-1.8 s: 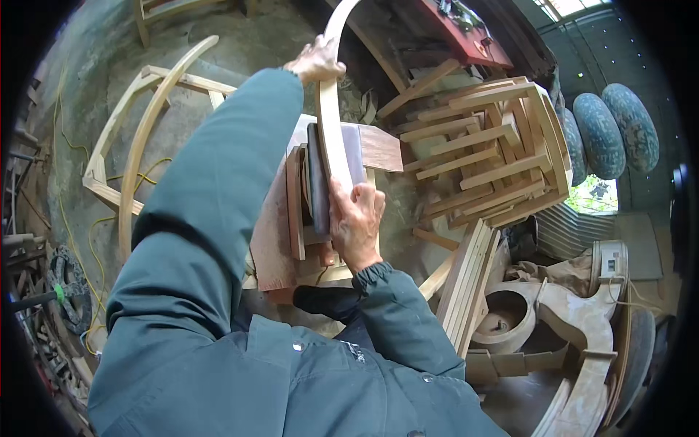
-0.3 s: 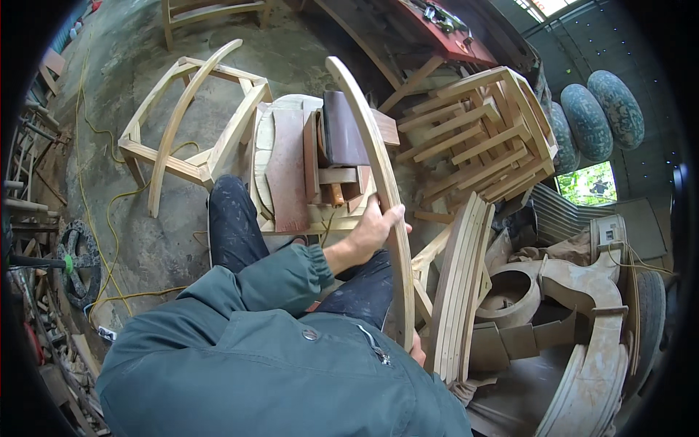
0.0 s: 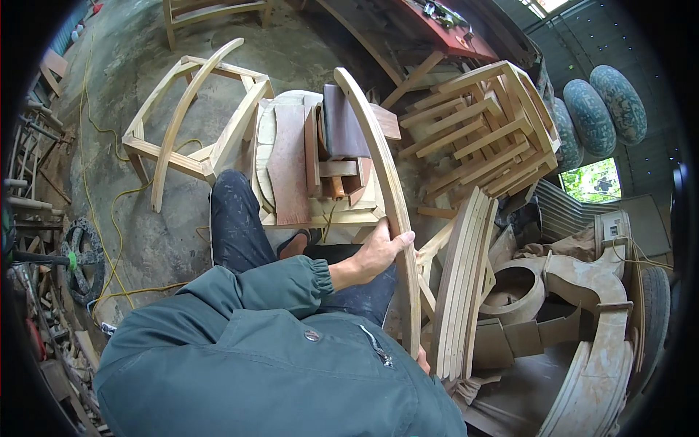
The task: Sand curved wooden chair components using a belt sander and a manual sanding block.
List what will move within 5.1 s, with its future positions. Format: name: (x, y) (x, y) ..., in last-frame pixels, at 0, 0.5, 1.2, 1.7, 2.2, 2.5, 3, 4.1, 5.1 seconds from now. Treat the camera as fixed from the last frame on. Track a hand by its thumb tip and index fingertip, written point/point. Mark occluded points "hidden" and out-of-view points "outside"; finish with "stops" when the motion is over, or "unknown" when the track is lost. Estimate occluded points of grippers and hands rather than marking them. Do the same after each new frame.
curved wooden chair slat: (394, 202) (361, 136) (384, 198) (398, 212) (356, 100) (356, 108) (414, 195) (361, 120) (438, 213)
left hand: (411, 232)/(405, 226) (378, 200)/(373, 190) (390, 167)/(390, 148) (405, 187)/(397, 186) (385, 139)/(379, 121) (379, 134)/(373, 115) (429, 213)/(430, 184) (359, 180)/(352, 155) (435, 192)/(420, 151)
right hand: (403, 356)/(416, 340) (377, 229)/(387, 214) (415, 323)/(424, 302) (425, 358)/(434, 343) (382, 173)/(389, 153) (381, 181)/(385, 156) (408, 366)/(417, 350) (370, 193)/(371, 195) (429, 383)/(440, 374)

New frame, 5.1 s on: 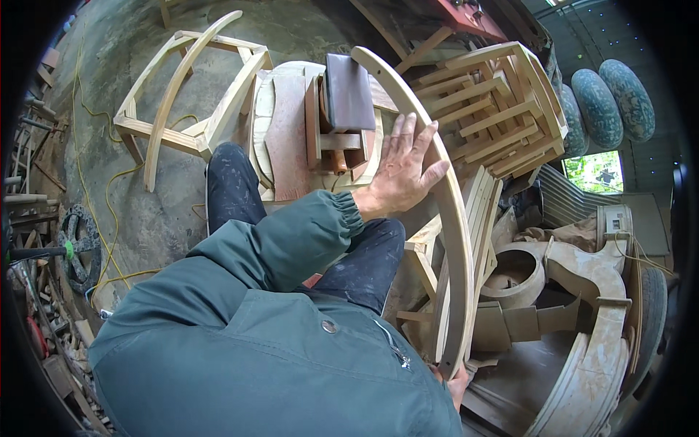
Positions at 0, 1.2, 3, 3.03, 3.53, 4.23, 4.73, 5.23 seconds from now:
curved wooden chair slat: (448, 191) (465, 232) (445, 142) (446, 141) (449, 13) (402, 19) (381, 9) (364, 23)
left hand: (446, 169)/(432, 125) (438, 193)/(451, 188) (401, 98)/(405, 83) (403, 96)/(407, 82) (415, 51)/(413, 38) outside outside outside
right hand: (431, 368)/(442, 358) (459, 250)/(500, 221) (446, 155)/(465, 144) (450, 153)/(469, 143) (432, 47)/(441, 37) (352, 74)/(376, 71) (355, 71)/(372, 69) (352, 102)/(370, 97)

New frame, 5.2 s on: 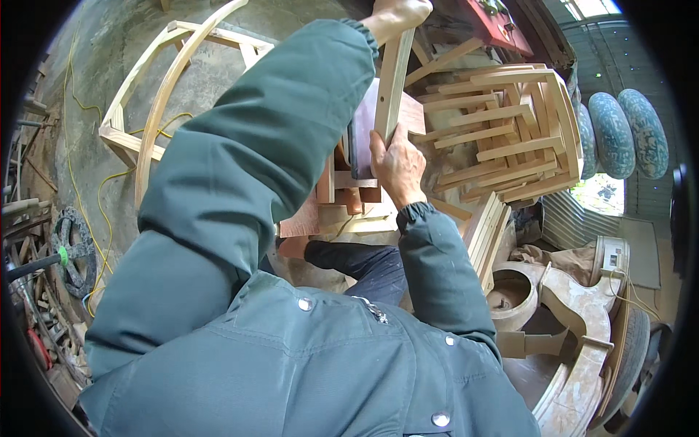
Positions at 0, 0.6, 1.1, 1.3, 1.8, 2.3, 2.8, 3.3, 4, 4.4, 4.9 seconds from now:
curved wooden chair slat: (399, 38) (371, 29) (384, 87) (383, 121) (379, 141) (372, 36) (372, 66) (380, 145) (377, 90) (391, 152) (397, 260)
left hand: outside (387, 4)/outside (393, 59)/(375, 25) (391, 92)/(374, 50) (388, 109)/(377, 65) (384, 16)/outside (376, 39)/(368, 4) (389, 132)/(381, 92) (380, 44)/(376, 12) (390, 106)/(384, 68) (406, 238)/(394, 188)
right hand: (374, 137)/(394, 130) (369, 114)/(384, 77) (375, 179)/(387, 143) (380, 223)/(392, 186) (385, 242)/(395, 205) (372, 106)/(383, 80) (376, 145)/(382, 113) (387, 264)/(400, 227) (386, 211)/(402, 173) (403, 294)/(414, 253) (417, 412)/(432, 380)

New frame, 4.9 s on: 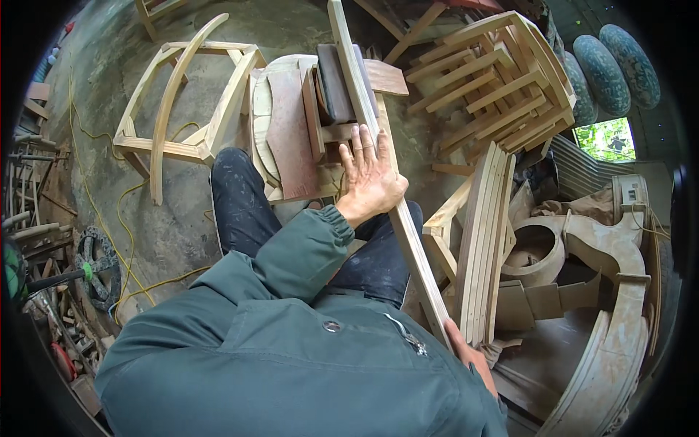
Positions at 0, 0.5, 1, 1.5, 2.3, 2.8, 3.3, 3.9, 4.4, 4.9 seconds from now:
curved wooden chair slat: (387, 186) (385, 166) (367, 114) (342, 50) (386, 174) (419, 232) (400, 178) (374, 126) (361, 96) (344, 49)
left hand: (397, 173)/(373, 127) (380, 126)/(362, 86) (354, 58)/(342, 28) (346, 21)/outside (360, 79)/(345, 44) (386, 129)/(365, 89) (367, 81)/(351, 51) (349, 39)/(340, 15) (349, 34)/(340, 9) (350, 29)/(344, 5)
right hand: (445, 362)/(453, 317) (453, 373)/(466, 329) (424, 286)/(430, 238) (359, 138)/(368, 102) (474, 390)/(479, 357) outside/(532, 415) (498, 395)/(509, 365) (460, 332)/(471, 291) (408, 232)/(417, 189) (363, 127)/(374, 97)

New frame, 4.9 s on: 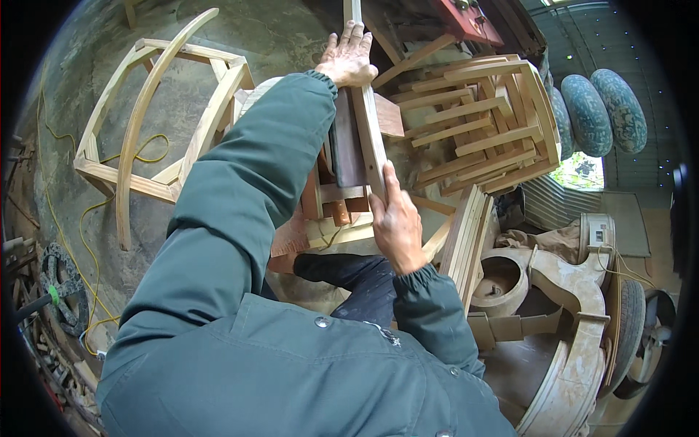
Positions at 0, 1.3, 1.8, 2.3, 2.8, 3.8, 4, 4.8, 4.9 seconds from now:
curved wooden chair slat: (362, 93) (390, 249) (369, 94) (389, 232) (421, 285) (359, 101) (397, 211) (417, 241) (427, 228)
left hand: (369, 64)/(366, 31) (404, 253)/(401, 209) (401, 147)/(388, 117) (390, 207)/(384, 181) (422, 265)/(417, 239) (379, 246)/(362, 213) (399, 239)/(384, 221) (414, 240)/(410, 244) (402, 238)/(399, 236)
right hand: (374, 198)/(391, 164) (442, 382)/(447, 350) (393, 199)/(399, 158) (440, 369)/(445, 336) (473, 420)/(484, 388) (416, 267)/(422, 225) (437, 372)/(446, 340) (427, 356)/(429, 322) (428, 326)/(439, 288)

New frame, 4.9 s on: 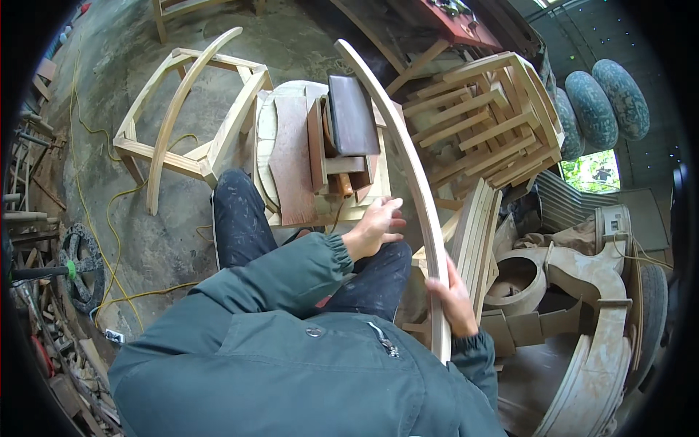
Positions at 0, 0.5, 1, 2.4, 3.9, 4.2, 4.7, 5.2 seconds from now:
curved wooden chair slat: (418, 186) (386, 138) (428, 212) (395, 183) (404, 183) (445, 226) (479, 213) (484, 181)
left hand: (398, 200)/(397, 203) (367, 196)/(371, 196) (412, 186)/(407, 187) (386, 173)/(363, 146) (378, 186)/(376, 142) (411, 177)/(428, 162) (427, 156)/(438, 142) (418, 130)/(422, 119)
right hand: (427, 281)/(438, 249) (387, 177)/(404, 148) (422, 361)/(449, 331) (441, 304)/(444, 277) (428, 315)/(444, 290) (459, 370)/(484, 338) (456, 219)/(487, 191) (483, 179)/(493, 164)

